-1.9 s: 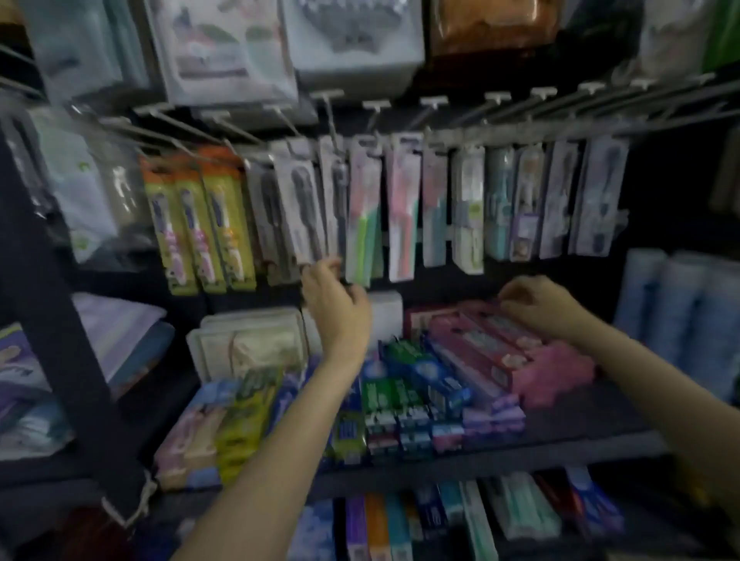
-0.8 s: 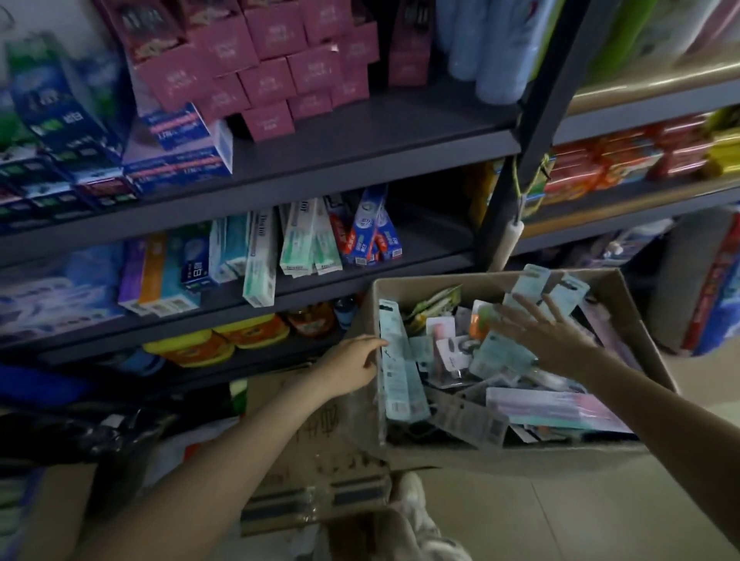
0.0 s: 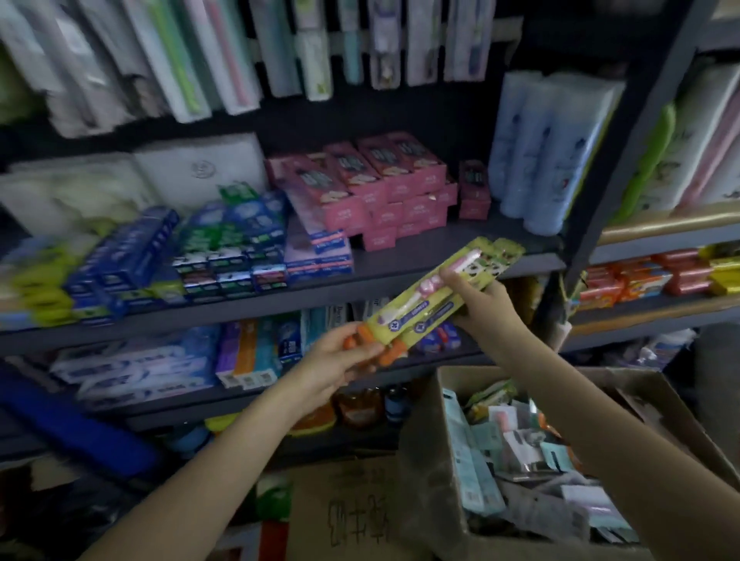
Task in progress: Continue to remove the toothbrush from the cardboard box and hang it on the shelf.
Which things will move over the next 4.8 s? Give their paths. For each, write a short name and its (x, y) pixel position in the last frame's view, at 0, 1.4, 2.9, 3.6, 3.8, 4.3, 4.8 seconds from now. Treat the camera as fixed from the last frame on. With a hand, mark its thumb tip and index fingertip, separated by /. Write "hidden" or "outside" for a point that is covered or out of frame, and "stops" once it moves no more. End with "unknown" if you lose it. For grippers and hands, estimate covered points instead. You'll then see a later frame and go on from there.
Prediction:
yellow pack with pink toothbrush: (419, 295) outside outside stops
yellow pack with pink toothbrush: (445, 307) outside outside stops
yellow pack with green toothbrush: hidden hidden hidden hidden hidden (502, 397) (481, 343)
yellow pack with blue toothbrush: (465, 437) (465, 437) (465, 437) (465, 437) (460, 433) (505, 369) (508, 349)
left hand: (383, 354)/(387, 336) outside (143, 214)/(165, 189) (451, 460)/(454, 429) (445, 461)/(447, 431) (481, 383)/(478, 381) (479, 344)/(463, 322)
right hand: (439, 274)/(438, 282) outside (316, 218)/(326, 200) (482, 491)/(473, 444) (454, 481)/(468, 439) (511, 415)/(515, 373) (508, 366)/(510, 339)

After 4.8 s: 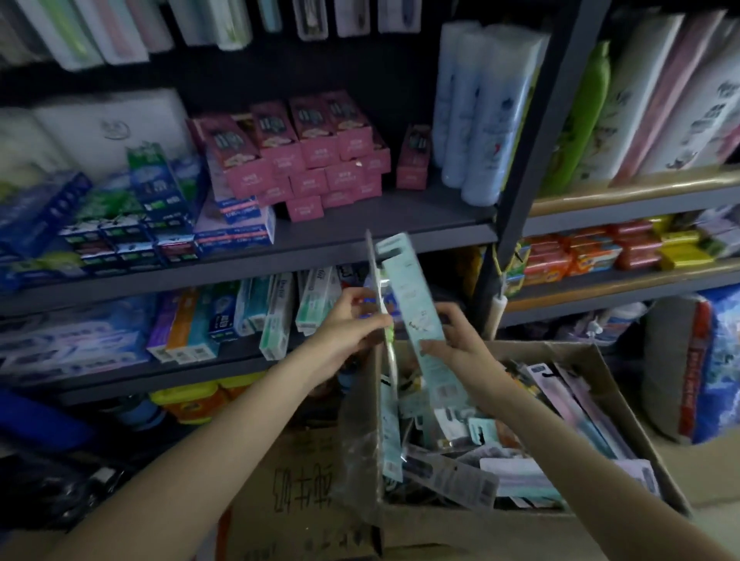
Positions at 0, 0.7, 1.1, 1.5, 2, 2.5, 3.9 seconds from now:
yellow pack with green toothbrush: (383, 318) outside outside outside outside outside outside
yellow pack with blue toothbrush: (422, 324) (90, 135) outside outside outside stops
left hand: (392, 318)/(378, 296) outside outside outside outside outside (392, 406)/(392, 384)
right hand: (419, 340)/(422, 313) (96, 177)/(103, 117) outside outside outside (76, 111)/(92, 100) (498, 387)/(502, 380)

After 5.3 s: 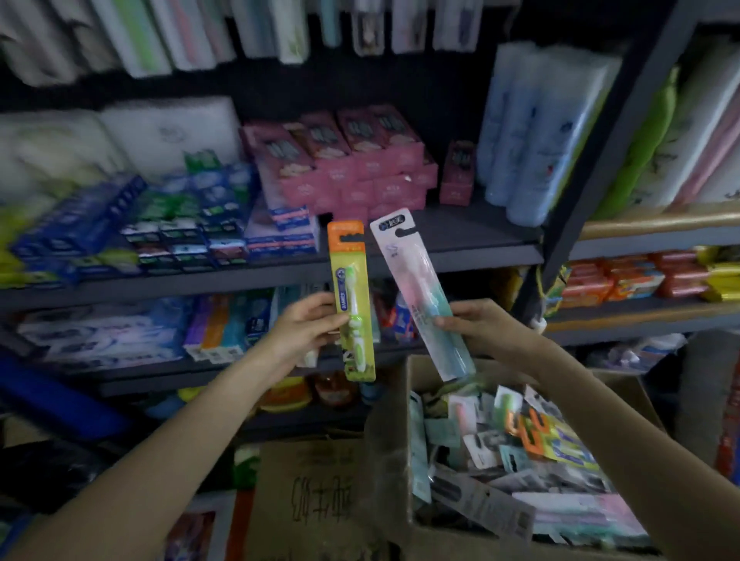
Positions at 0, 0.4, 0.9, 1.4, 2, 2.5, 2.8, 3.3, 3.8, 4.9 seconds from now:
yellow pack with green toothbrush: (353, 302) (102, 148) outside (5, 57) outside outside outside stops
pink and teal toothbrush pack: (422, 295) (225, 128) outside outside stops
pink and green toothbrush pack: (578, 511) (578, 511) (578, 511) (578, 511) (578, 511) (578, 511) (578, 511) (578, 511) (578, 511) (571, 292)
left hand: (348, 318)/(349, 307) (72, 149)/(62, 137) outside outside outside outside outside (359, 363)/(375, 356) (416, 442)/(428, 427) (397, 277)/(400, 269)
right hand: (433, 325)/(425, 322) (232, 144)/(233, 117) outside outside/(22, 6) outside outside (36, 86)/(68, 51) (494, 395)/(501, 367) (536, 506)/(516, 459) (564, 217)/(556, 228)

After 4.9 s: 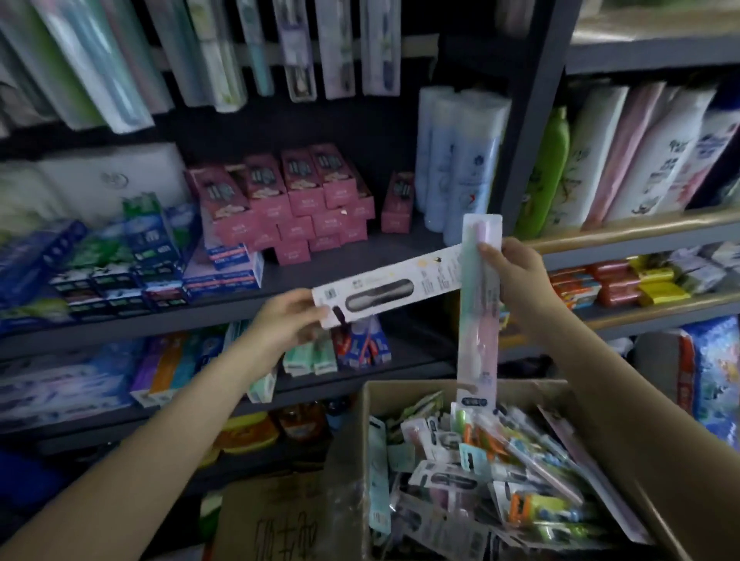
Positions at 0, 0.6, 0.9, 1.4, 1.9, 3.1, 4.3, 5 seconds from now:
white pack with gray toothbrush: (391, 288) (64, 238) outside outside outside outside outside outside
pink and green toothbrush pack: (479, 312) (266, 314) (82, 316) (20, 247) (50, 220) (32, 144) (59, 83) outside
left hand: (332, 307)/(334, 300) (23, 148)/(25, 156) outside outside outside outside outside outside
right hand: (480, 242)/(475, 252) (208, 262)/(195, 242) outside/(23, 214) outside outside (9, 34)/outside (75, 24)/outside (44, 113)/(55, 64)

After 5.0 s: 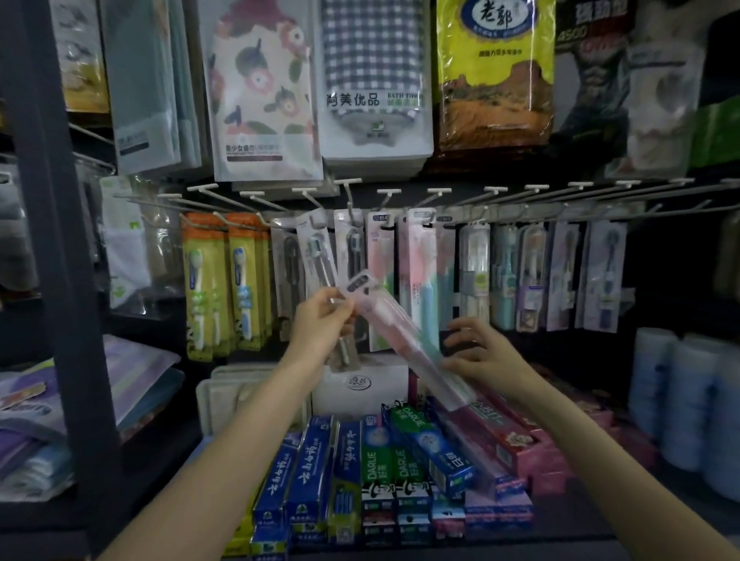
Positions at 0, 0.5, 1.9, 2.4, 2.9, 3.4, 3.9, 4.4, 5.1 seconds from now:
pink and green toothbrush pack: (409, 340) (492, 314) (456, 283) stops
yellow pack with orange toothbrush: hidden hidden hidden hidden outside outside outside outside (208, 401)
yellow pack with blue toothbrush: hidden hidden hidden hidden hidden hidden outside outside (368, 419)
left hand: (349, 299)/(353, 292) (349, 333)/(356, 318) outside outside outside outside outside outside (218, 345)/(207, 346)
right hand: (438, 363)/(443, 329) (499, 336)/(502, 313) outside outside outside outside outside outside (344, 350)/(333, 346)

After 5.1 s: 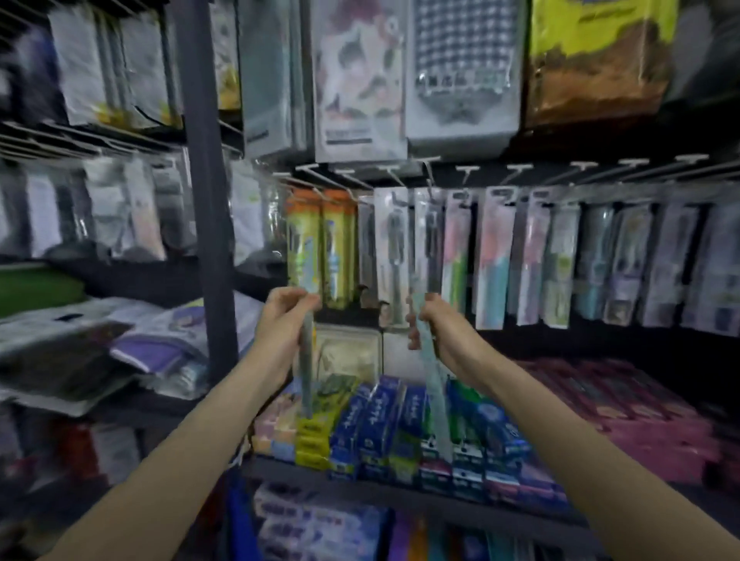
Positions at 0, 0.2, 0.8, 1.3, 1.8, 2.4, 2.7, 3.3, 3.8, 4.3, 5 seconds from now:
yellow pack with orange toothbrush: (308, 335) (290, 301) (292, 273) (303, 257) (296, 247) stops
yellow pack with blue toothbrush: (432, 370) (389, 333) (345, 249) (354, 263) (324, 250) stops
bunch of yellow and teal toothbrush packs: hidden hidden hidden hidden hidden hidden hidden outside outside outside (402, 408)
left hand: (315, 296)/(307, 295) (294, 259)/(289, 257) (278, 238)/(285, 237) (285, 226)/(288, 223) (293, 291)/(292, 273) outside outside outside outside outside (387, 407)/(396, 388)
right hand: (416, 313)/(407, 307) (365, 284)/(362, 267) (321, 252)/(334, 217) (314, 227)/(334, 203) (372, 298)/(393, 274) outside outside outside outside outside (422, 426)/(429, 425)

